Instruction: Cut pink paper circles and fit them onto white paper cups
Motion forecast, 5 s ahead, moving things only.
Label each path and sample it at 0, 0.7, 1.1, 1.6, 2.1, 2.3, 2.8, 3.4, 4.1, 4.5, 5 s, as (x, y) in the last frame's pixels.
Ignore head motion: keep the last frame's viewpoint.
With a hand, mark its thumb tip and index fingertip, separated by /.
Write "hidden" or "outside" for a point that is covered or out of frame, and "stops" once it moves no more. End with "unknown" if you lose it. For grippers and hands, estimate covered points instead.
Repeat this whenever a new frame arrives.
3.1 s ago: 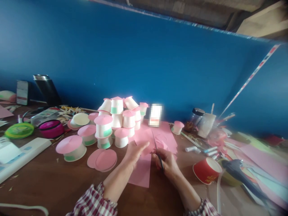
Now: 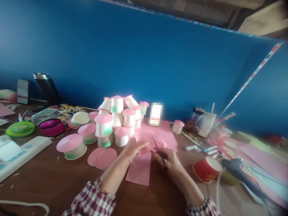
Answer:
black-handled scissors: (159, 154) (159, 153) (162, 151) (165, 148) (168, 148) (176, 145) (174, 146) (171, 145) (170, 145) (170, 145) (166, 146)
pink paper cutout: (145, 140) (146, 142) (147, 143) (154, 158) (157, 152) (163, 144) (159, 142) (157, 143) (156, 143) (156, 143) (149, 139)
left hand: (149, 142)/(148, 142) (150, 144)/(149, 144) (151, 146)/(150, 146) (157, 163)/(160, 157) (157, 148)/(156, 145) (154, 142)/(154, 140) (164, 148)/(161, 150) (163, 148)/(163, 150) (161, 148)/(161, 150) (162, 148)/(161, 147) (154, 142)/(153, 144)
right hand: (154, 154)/(154, 157) (154, 154)/(156, 158) (156, 150)/(159, 156) (157, 154)/(159, 144) (162, 150)/(163, 142) (170, 143)/(170, 140) (167, 143)/(169, 139) (163, 144)/(165, 138) (163, 144)/(164, 138) (164, 144)/(165, 137) (161, 144)/(160, 141)

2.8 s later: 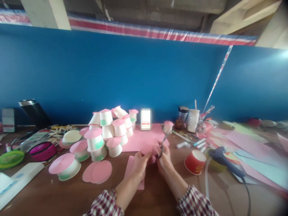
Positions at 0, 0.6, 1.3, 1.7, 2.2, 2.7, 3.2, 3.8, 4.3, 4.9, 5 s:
black-handled scissors: (162, 146) (160, 146) (159, 146) (159, 146) (155, 148) (147, 155) stops
pink paper cutout: (149, 146) (146, 147) (146, 147) (146, 147) (139, 145) (136, 144) stops
left hand: (153, 150)/(152, 152) (152, 151)/(153, 152) (151, 151)/(151, 153) (151, 151)/(151, 150) (143, 146)/(143, 149) (141, 145)/(140, 147) (141, 145)/(141, 148) (142, 145)/(140, 149) stops
right hand: (155, 145)/(158, 141) (152, 147)/(155, 141) (152, 147)/(154, 140) (152, 147)/(154, 140) (149, 147)/(150, 144) (140, 158)/(142, 157) (140, 158)/(142, 160) stops

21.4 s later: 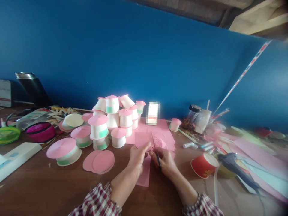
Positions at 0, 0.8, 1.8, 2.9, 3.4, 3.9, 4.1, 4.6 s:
black-handled scissors: (156, 152) (156, 153) (158, 151) (160, 150) (160, 150) (160, 146) (159, 144) (159, 142)
right hand: (149, 153)/(154, 159) (151, 154)/(155, 159) (152, 152)/(157, 158) (155, 148)/(159, 139) (153, 150)/(160, 135) (157, 147)/(162, 152) (156, 148)/(160, 152) (156, 148)/(162, 149)

